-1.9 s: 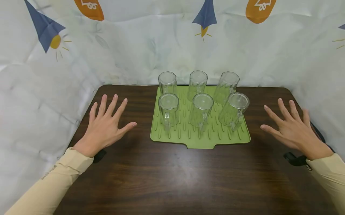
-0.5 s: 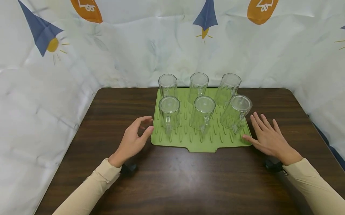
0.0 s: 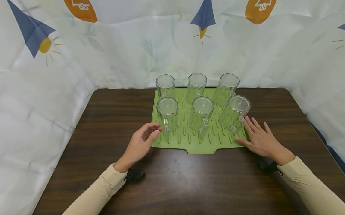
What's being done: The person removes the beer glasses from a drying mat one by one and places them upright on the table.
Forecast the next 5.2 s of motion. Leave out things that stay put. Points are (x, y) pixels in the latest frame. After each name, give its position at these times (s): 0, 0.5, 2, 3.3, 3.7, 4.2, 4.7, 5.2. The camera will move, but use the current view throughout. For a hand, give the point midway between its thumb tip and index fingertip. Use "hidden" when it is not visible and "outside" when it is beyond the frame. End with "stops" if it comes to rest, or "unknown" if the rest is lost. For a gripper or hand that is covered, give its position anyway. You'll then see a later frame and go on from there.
clear glass beer mug: (168, 115) (168, 115) (168, 115) (174, 114) (172, 109) (170, 102) (173, 102) (178, 102)
left hand: (154, 130) (159, 133) (162, 133) (161, 133) (160, 132) (159, 125) (160, 125) (161, 129)

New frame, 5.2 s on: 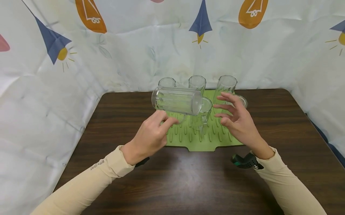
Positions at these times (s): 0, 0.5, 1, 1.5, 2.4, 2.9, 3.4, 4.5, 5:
clear glass beer mug: (177, 100) (181, 105) (182, 107) (182, 108) (187, 103) (189, 100) (190, 98) (185, 97) (185, 97)
left hand: (161, 124) (170, 127) (173, 128) (177, 130) (172, 122) (165, 116) stops
right hand: (216, 105) (202, 108) (196, 107) (194, 109) (199, 103) (201, 100) (202, 98) (198, 98) (198, 98)

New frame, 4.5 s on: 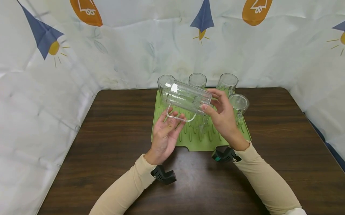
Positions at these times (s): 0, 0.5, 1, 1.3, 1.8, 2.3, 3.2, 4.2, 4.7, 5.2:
clear glass beer mug: (187, 96) (186, 96) (188, 95) (188, 95) (188, 95) (184, 93) (168, 85) (137, 82) (129, 82) (129, 86)
left hand: (168, 112) (167, 114) (170, 114) (170, 115) (169, 114) (166, 113) (152, 104) (126, 98) (118, 99) (119, 101)
right hand: (201, 98) (200, 98) (201, 97) (202, 95) (204, 95) (228, 83) (259, 85) (254, 109) (246, 121) (240, 128)

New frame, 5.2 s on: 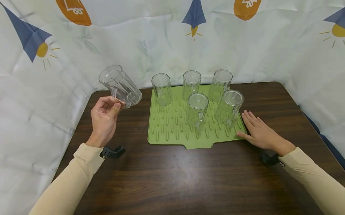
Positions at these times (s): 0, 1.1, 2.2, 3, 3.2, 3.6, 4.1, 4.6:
clear glass beer mug: (121, 86) (132, 92) (137, 90) stops
left hand: (111, 102) (124, 103) (130, 102) (132, 102) (131, 102) (126, 102) (131, 103) (147, 108)

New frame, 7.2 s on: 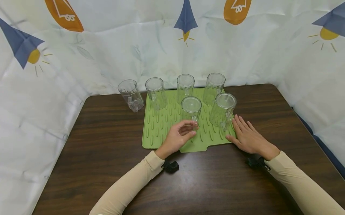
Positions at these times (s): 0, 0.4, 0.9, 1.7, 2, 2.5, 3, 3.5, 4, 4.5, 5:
clear glass beer mug: (190, 112) (190, 112) (190, 112) (190, 113) (188, 112) (186, 109) (183, 105) (180, 101) (175, 98) (172, 96) (170, 98)
left hand: (192, 129) (193, 129) (189, 128) (184, 129) (182, 128) (179, 127) (175, 124) (170, 121) (163, 118) (158, 118) (156, 120)

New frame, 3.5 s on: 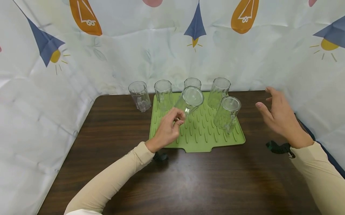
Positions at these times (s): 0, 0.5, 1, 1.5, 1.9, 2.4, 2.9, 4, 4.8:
clear glass beer mug: (188, 102) (183, 99) (181, 97) (180, 99) (178, 102) (178, 103) (177, 103) (177, 108) (178, 107)
left hand: (178, 120) (172, 117) (167, 116) (166, 118) (165, 120) (165, 123) (170, 121) (173, 127) (171, 125)
right hand: (260, 94) (260, 83) (252, 79) (236, 79) (221, 83) (208, 90) (198, 97) (187, 107) (188, 105)

